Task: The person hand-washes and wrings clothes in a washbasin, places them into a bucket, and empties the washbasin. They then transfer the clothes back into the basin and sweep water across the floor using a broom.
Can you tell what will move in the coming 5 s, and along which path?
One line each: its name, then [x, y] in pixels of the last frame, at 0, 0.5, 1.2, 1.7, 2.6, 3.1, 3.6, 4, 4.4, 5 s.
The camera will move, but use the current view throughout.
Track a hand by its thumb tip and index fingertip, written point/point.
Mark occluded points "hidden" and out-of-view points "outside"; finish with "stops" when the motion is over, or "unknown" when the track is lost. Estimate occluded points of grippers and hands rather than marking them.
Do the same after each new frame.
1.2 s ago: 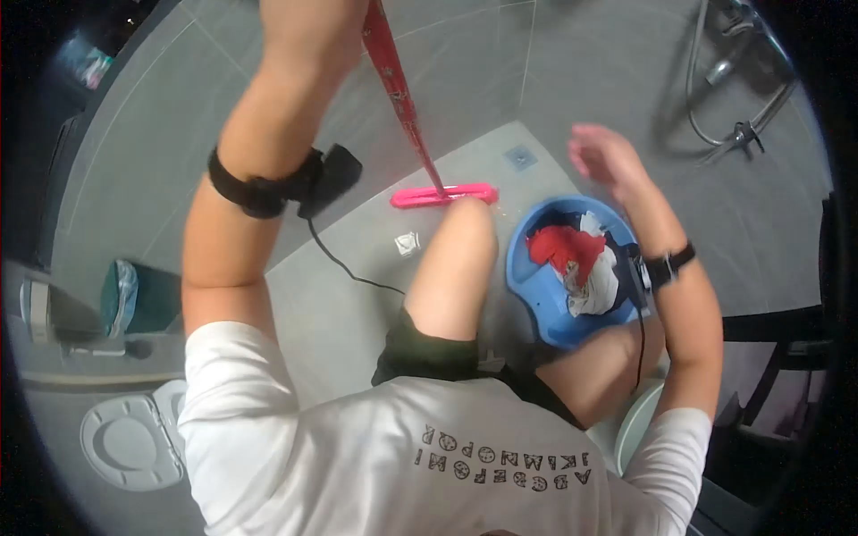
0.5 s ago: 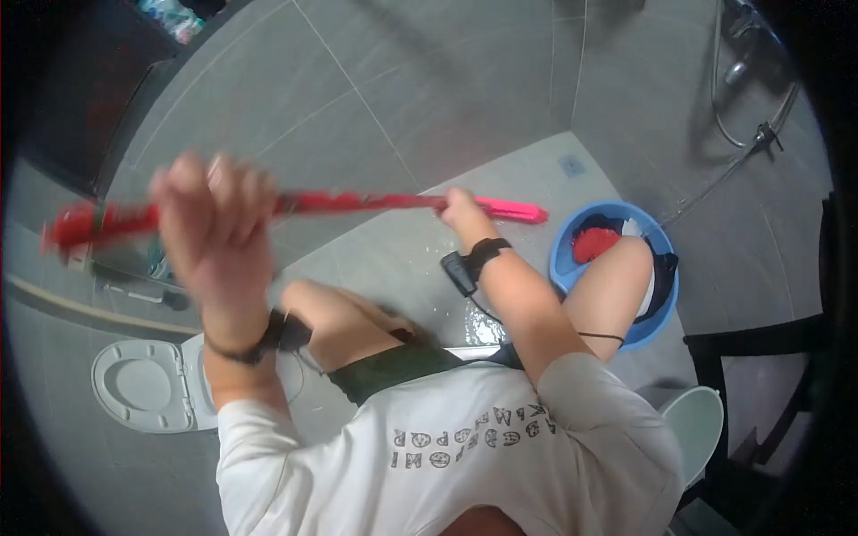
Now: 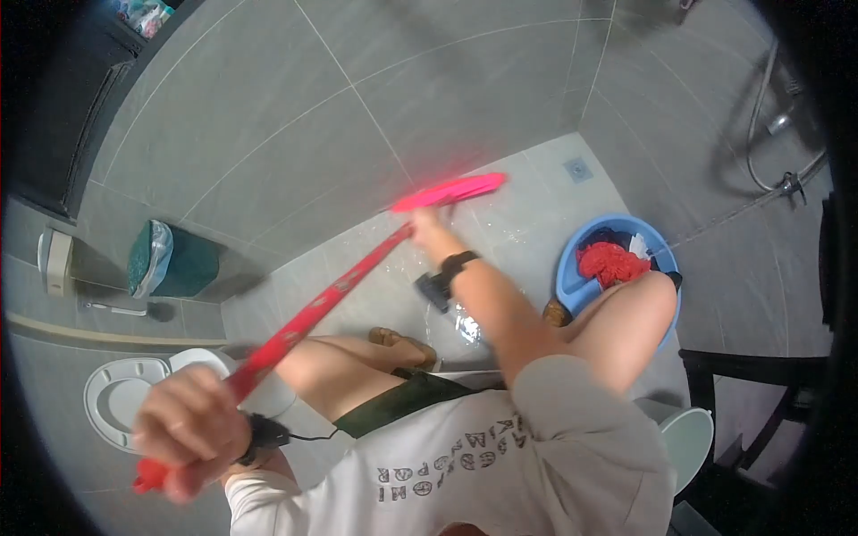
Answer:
pink broom with red handle: [391, 243] [480, 180] [419, 224] [513, 240] [527, 150] [478, 218] [340, 312] [450, 215] [495, 165] [486, 173]
left hand: [205, 502]/[207, 462] [165, 515]/[180, 495] [242, 500]/[243, 474] [389, 388]/[352, 369] [185, 338]/[202, 346] [309, 313]/[320, 329] [163, 531]/[187, 522] [246, 338]/[248, 342] [329, 116]/[337, 139] [316, 135]/[321, 156]
right hand: [408, 203]/[407, 197] [518, 136]/[537, 129] [438, 190]/[445, 182] [541, 211]/[546, 210] [575, 126]/[574, 128] [504, 192]/[508, 189] [360, 280]/[385, 274] [478, 188]/[480, 186] [535, 144]/[540, 145] [514, 148]/[515, 150]

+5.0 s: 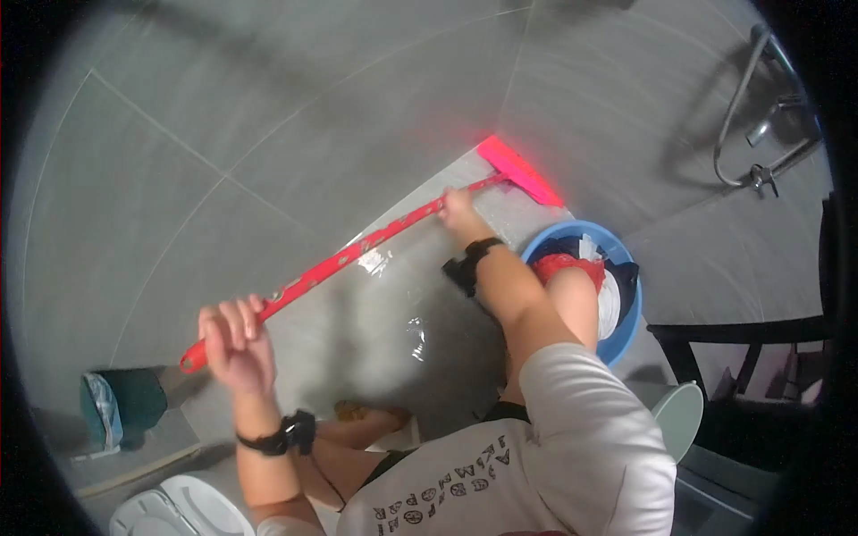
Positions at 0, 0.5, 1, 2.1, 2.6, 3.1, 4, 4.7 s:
pink broom with red handle: [409, 220] [313, 362] [181, 454] [551, 192] stops
left hand: [196, 323]/[214, 344] outside unknown
right hand: [438, 188]/[439, 189] [325, 328]/[327, 335] [208, 481]/[193, 465] unknown

